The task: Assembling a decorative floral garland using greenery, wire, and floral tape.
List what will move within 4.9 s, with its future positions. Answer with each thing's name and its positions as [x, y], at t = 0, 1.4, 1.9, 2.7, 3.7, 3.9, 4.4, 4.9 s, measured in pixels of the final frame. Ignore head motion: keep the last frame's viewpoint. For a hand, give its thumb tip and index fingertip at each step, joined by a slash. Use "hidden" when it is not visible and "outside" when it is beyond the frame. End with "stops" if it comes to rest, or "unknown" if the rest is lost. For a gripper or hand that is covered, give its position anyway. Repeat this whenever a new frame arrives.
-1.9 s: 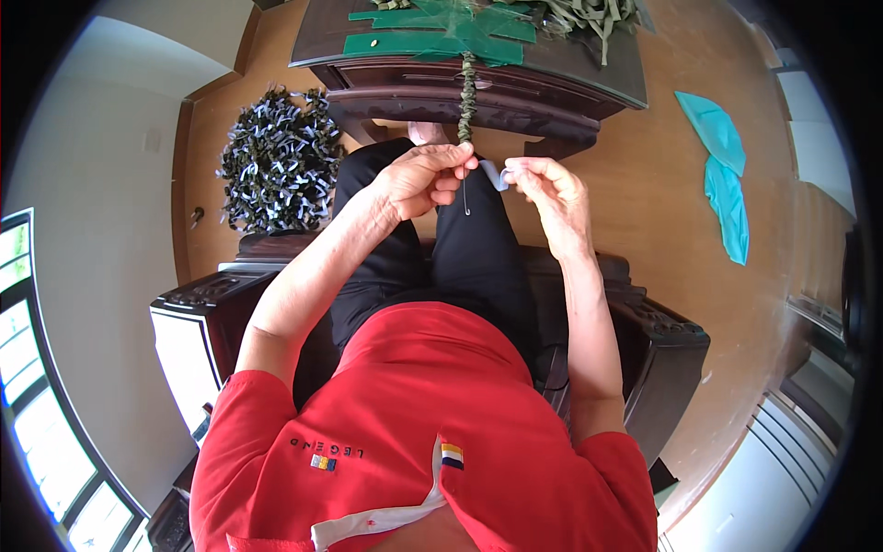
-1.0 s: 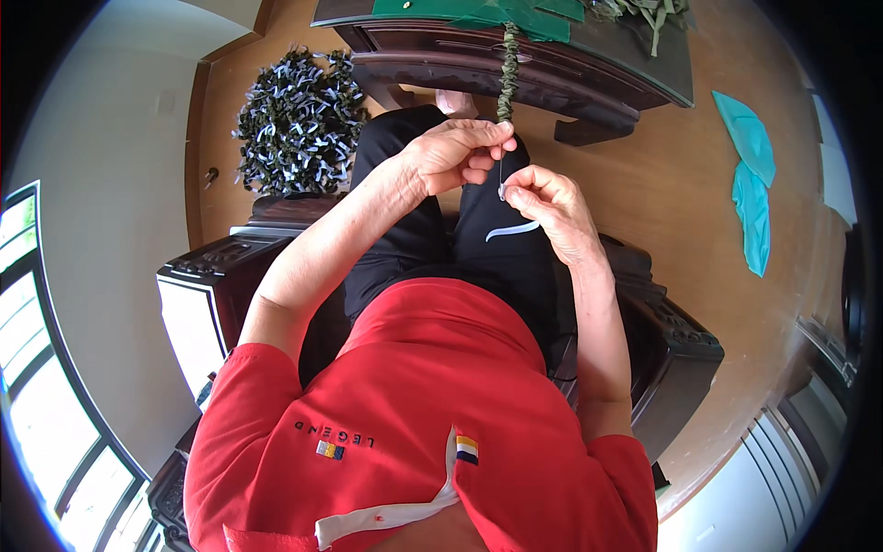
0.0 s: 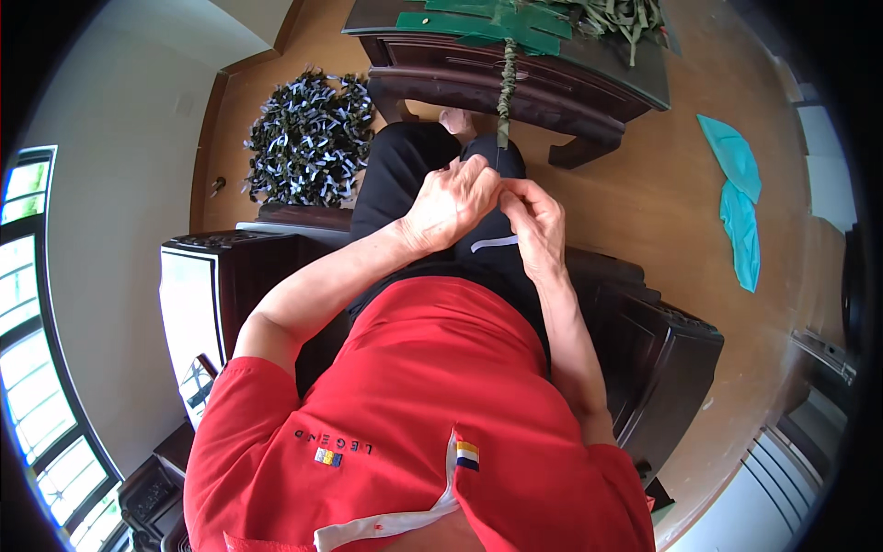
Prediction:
olive green fabric tube: [506, 94] [512, 102] [513, 123] [524, 316] [486, 342] [462, 275] [434, 220] [434, 230]
light blue ribbon strip: [502, 240] [506, 238] [522, 229] [529, 408] [482, 234] [469, 200] [472, 187] [480, 207]
left hand: [491, 191]/[488, 184] [515, 167]/[509, 181] [527, 190]/[522, 203] [550, 313]/[543, 330] [487, 284]/[499, 300] [464, 225]/[480, 229] [466, 190]/[472, 216] [477, 194]/[483, 210]
right hand: [500, 197]/[494, 199] [517, 196]/[519, 199] [518, 262]/[509, 260] [527, 412]/[521, 414] [534, 359]/[536, 363] [514, 267]/[525, 272] [484, 192]/[501, 198] [479, 161]/[482, 168]

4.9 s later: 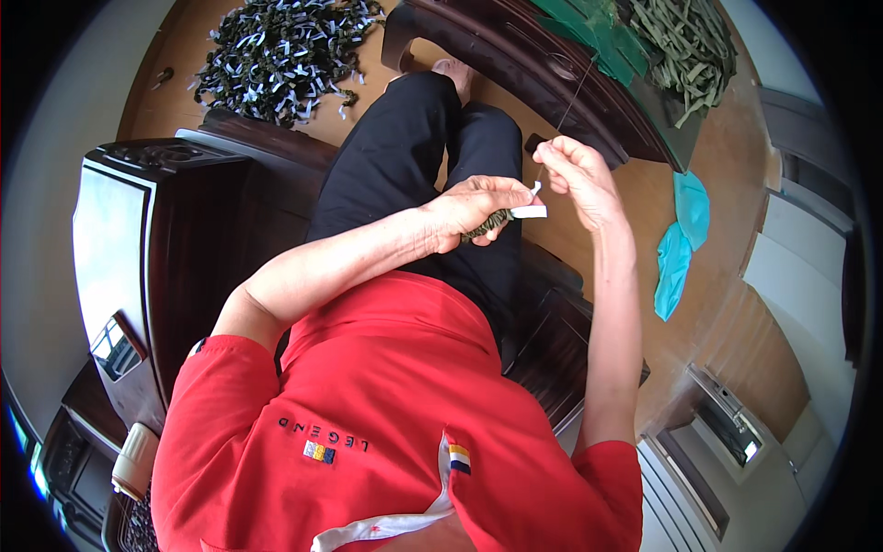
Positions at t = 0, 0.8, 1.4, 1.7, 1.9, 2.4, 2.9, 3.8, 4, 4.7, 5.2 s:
olive green fabric tube: [488, 224] [506, 230] [566, 210] [507, 109] hidden hidden hidden hidden hidden hidden hidden
light blue ribbon strip: [528, 210] [549, 206] [600, 249] [546, 130] hidden hidden hidden hidden hidden hidden hidden
olive green fabric tube: hidden hidden hidden hidden hidden hidden [708, 102] [666, 232] [650, 259] [620, 150] [605, 100]
left hand: [532, 196]/[530, 214] [538, 198]/[529, 219] [573, 217]/[565, 197] [500, 94]/[497, 90] outside outside [671, 65]/[671, 93] [650, 221]/[666, 224] [629, 236]/[642, 254] [599, 133]/[600, 125] outside
right hand: [542, 160]/[539, 167] [547, 220]/[560, 192] [619, 271]/[625, 286] [692, 204]/[697, 197] [741, 122]/[742, 111] [679, 41]/[681, 39] [714, 129]/[716, 124] [665, 236]/[655, 238] [645, 258]/[639, 264] [609, 148]/[613, 144] [615, 116]/[615, 110]

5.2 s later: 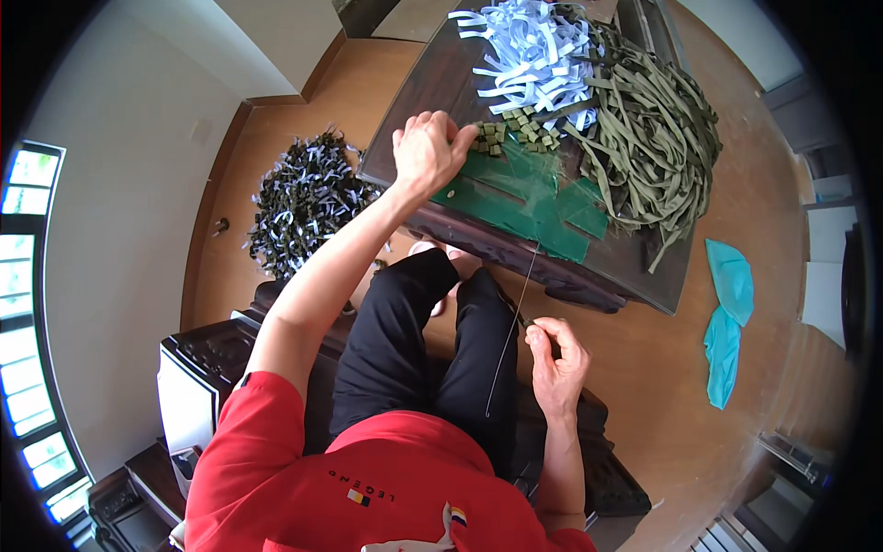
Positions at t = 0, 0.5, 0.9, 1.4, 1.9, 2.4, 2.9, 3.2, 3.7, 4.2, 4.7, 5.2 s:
olive green fabric tube: [521, 319] [536, 368] [525, 429] [514, 454] [511, 453] [506, 448] [512, 439] [519, 429] [504, 439] [472, 464] [476, 444] [477, 426]
small olive green bead: [479, 134] [501, 175] [518, 407] [506, 442] [500, 446] [502, 452] [501, 449] [500, 448] [498, 446] [467, 466] [476, 439] [483, 416]
left hand: [466, 133]/[449, 138] [492, 179]/[492, 192] [506, 390]/[506, 402] [498, 418]/[499, 428] [499, 417]/[507, 428] [503, 424]/[504, 437] [511, 437]/[509, 432] [507, 421]/[507, 414] [490, 435]/[497, 425] [470, 462]/[468, 462] [476, 438]/[475, 436] [480, 415]/[480, 416]
right hand: [533, 333]/[532, 327] [542, 365]/[543, 358] [531, 430]/[535, 422] [518, 460]/[521, 459] [515, 462]/[518, 456] [510, 458]/[512, 454] [513, 442]/[517, 445] [513, 435]/[525, 436] [497, 446]/[512, 438] [463, 469]/[465, 462] [516, 400]/[506, 393] [495, 372]/[487, 372]

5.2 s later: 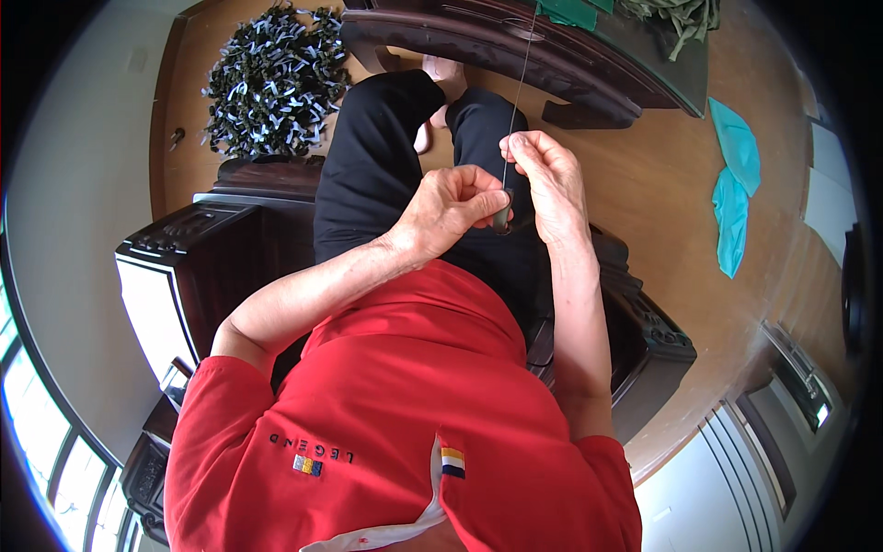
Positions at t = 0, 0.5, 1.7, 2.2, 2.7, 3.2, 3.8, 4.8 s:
olive green fabric tube: [501, 218] [524, 117] [495, 104] [509, 45] [529, 50] [514, 43] [513, 49] [532, 50]
small olive green bead: [509, 195] [542, 18] [532, 12] stops
light blue ribbon strip: hidden hidden hidden hidden hidden outside outside [508, 225]
left hand: [504, 200]/[502, 205] [543, 15]/[540, 23] [523, 48]/[518, 75] [513, 62]/[511, 77] [522, 121]/[517, 153] [509, 101]/[511, 120] [513, 112]/[512, 131] [521, 105]/[521, 121]
right hand: [515, 140]/[502, 146] [556, 91]/[537, 98] [519, 67]/[508, 82] [523, 80]/[512, 103] [530, 78]/[530, 101] outside unknown

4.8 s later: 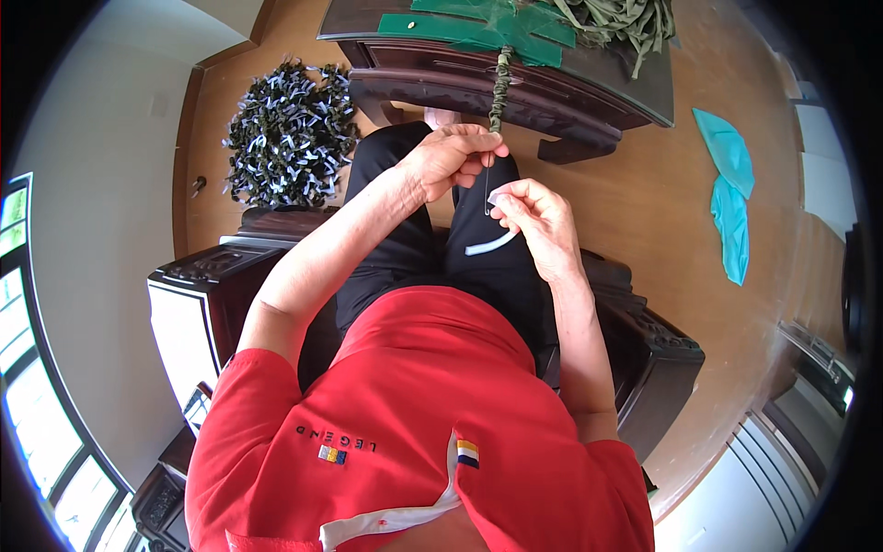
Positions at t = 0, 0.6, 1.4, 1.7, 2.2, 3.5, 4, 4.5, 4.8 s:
olive green fabric tube: [499, 94] [494, 97] [497, 126] [502, 119] [505, 120] [502, 124] [504, 129] [506, 133] [507, 156]
light blue ribbon strip: [499, 241] [499, 245] [488, 269] [495, 258] [500, 263] [496, 276] [499, 282] [498, 278] [509, 254]
left hand: [498, 141]/[500, 154] [480, 155]/[480, 171] [486, 231]/[482, 233] [501, 187]/[499, 196] [503, 189]/[499, 201] [505, 197]/[496, 206] [499, 197]/[489, 210] [505, 205]/[499, 217] [509, 224]/[504, 236]
right hand: [503, 203]/[495, 201] [484, 212]/[483, 217] [500, 218]/[492, 222] [501, 217]/[497, 221] [507, 218]/[504, 222] [502, 219]/[498, 223] [503, 218]/[501, 220] [503, 220]/[501, 221] [511, 276]/[502, 275]

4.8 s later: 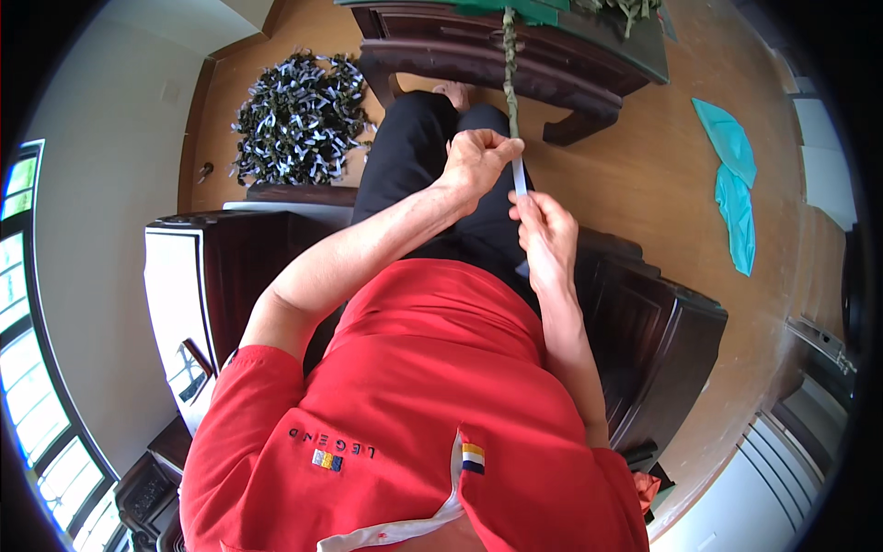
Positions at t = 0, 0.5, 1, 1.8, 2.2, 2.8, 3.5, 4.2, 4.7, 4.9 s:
olive green fabric tube: [510, 76] [532, 208] [539, 239] [485, 250] [484, 219] [449, 182] [473, 158] [458, 162] [482, 160] [491, 144]
small olive green bead: [509, 19] [509, 19] [509, 19] [520, 182] hidden hidden hidden hidden hidden hidden
light blue ribbon strip: [519, 177] [535, 293] [540, 337] [502, 162] [486, 142] [480, 150] [500, 120] [489, 137] [513, 143] [541, 151]
left hand: [517, 148]/[513, 160] [546, 184]/[533, 208] [547, 251]/[556, 276] [473, 224]/[491, 245] [486, 147]/[503, 164] [472, 142]/[477, 152] [490, 118]/[494, 128] [471, 137]/[475, 153] [505, 148]/[504, 167] [515, 161]/[500, 152]
right hand: [522, 198]/[512, 202] [529, 306]/[519, 321] [533, 352]/[528, 364] [513, 245]/[498, 248] [520, 233]/[509, 235] [483, 130]/[498, 132] [485, 82]/[473, 95] [517, 128]/[507, 138] [523, 151]/[517, 143] [549, 155]/[558, 168]

